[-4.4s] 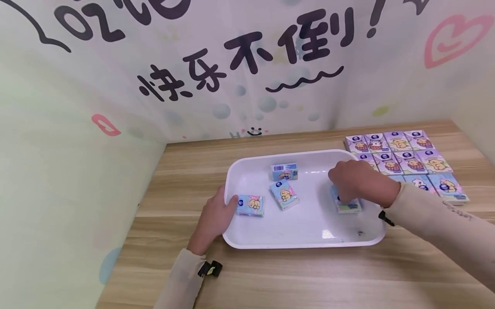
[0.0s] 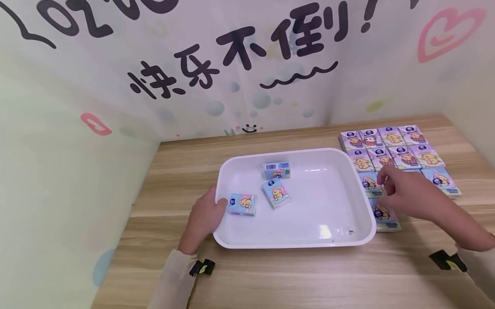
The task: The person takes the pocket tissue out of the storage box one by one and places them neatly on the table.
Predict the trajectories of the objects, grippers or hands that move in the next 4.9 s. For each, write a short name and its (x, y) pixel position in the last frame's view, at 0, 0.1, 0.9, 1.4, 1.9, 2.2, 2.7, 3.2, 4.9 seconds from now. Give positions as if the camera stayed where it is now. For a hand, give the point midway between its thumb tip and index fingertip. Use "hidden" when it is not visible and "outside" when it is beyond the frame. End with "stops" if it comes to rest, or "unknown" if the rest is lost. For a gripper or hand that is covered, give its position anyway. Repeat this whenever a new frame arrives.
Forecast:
blue pocket tissue pack: (276, 171) (276, 171) (276, 171) (276, 171) (277, 171) (282, 172) (293, 172) (307, 176) (396, 194)
right hand: (375, 193) (370, 188) (300, 170) (276, 170) (274, 168) (279, 168) (293, 167) (309, 172) (402, 189)

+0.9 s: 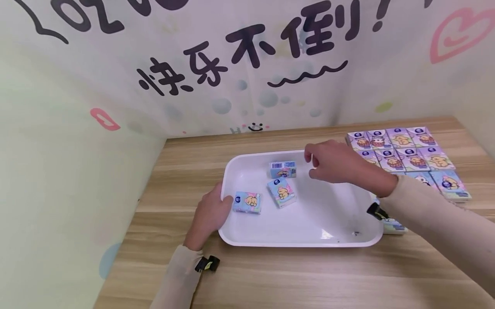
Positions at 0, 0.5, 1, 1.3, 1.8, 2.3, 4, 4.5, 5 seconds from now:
blue pocket tissue pack: (282, 170) (282, 170) (284, 170) (288, 171) (300, 172) (314, 176) (404, 196) hidden hidden
right hand: (307, 170) (283, 169) (280, 167) (285, 167) (299, 167) (316, 172) (411, 191) unknown

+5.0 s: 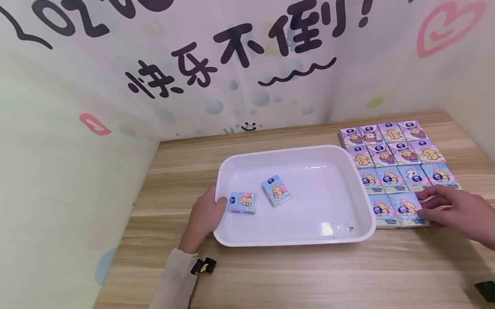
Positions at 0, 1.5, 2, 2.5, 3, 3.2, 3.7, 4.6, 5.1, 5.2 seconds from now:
blue pocket tissue pack: (276, 190) (276, 190) (276, 190) (275, 190) (273, 188) (273, 189) (279, 190) (295, 177) (306, 178) (308, 179)

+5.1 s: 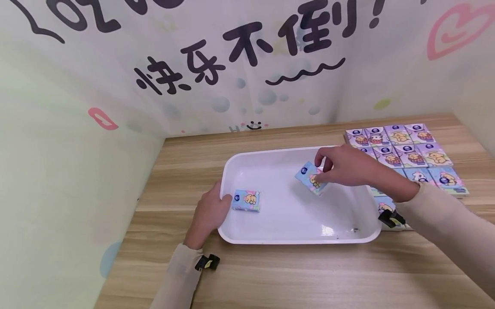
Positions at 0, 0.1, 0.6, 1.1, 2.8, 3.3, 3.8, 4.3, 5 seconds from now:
blue pocket tissue pack: (312, 178) (313, 179) (319, 177) (330, 176) hidden hidden (437, 210) stops
right hand: (314, 174) (316, 175) (322, 174) (334, 173) unknown

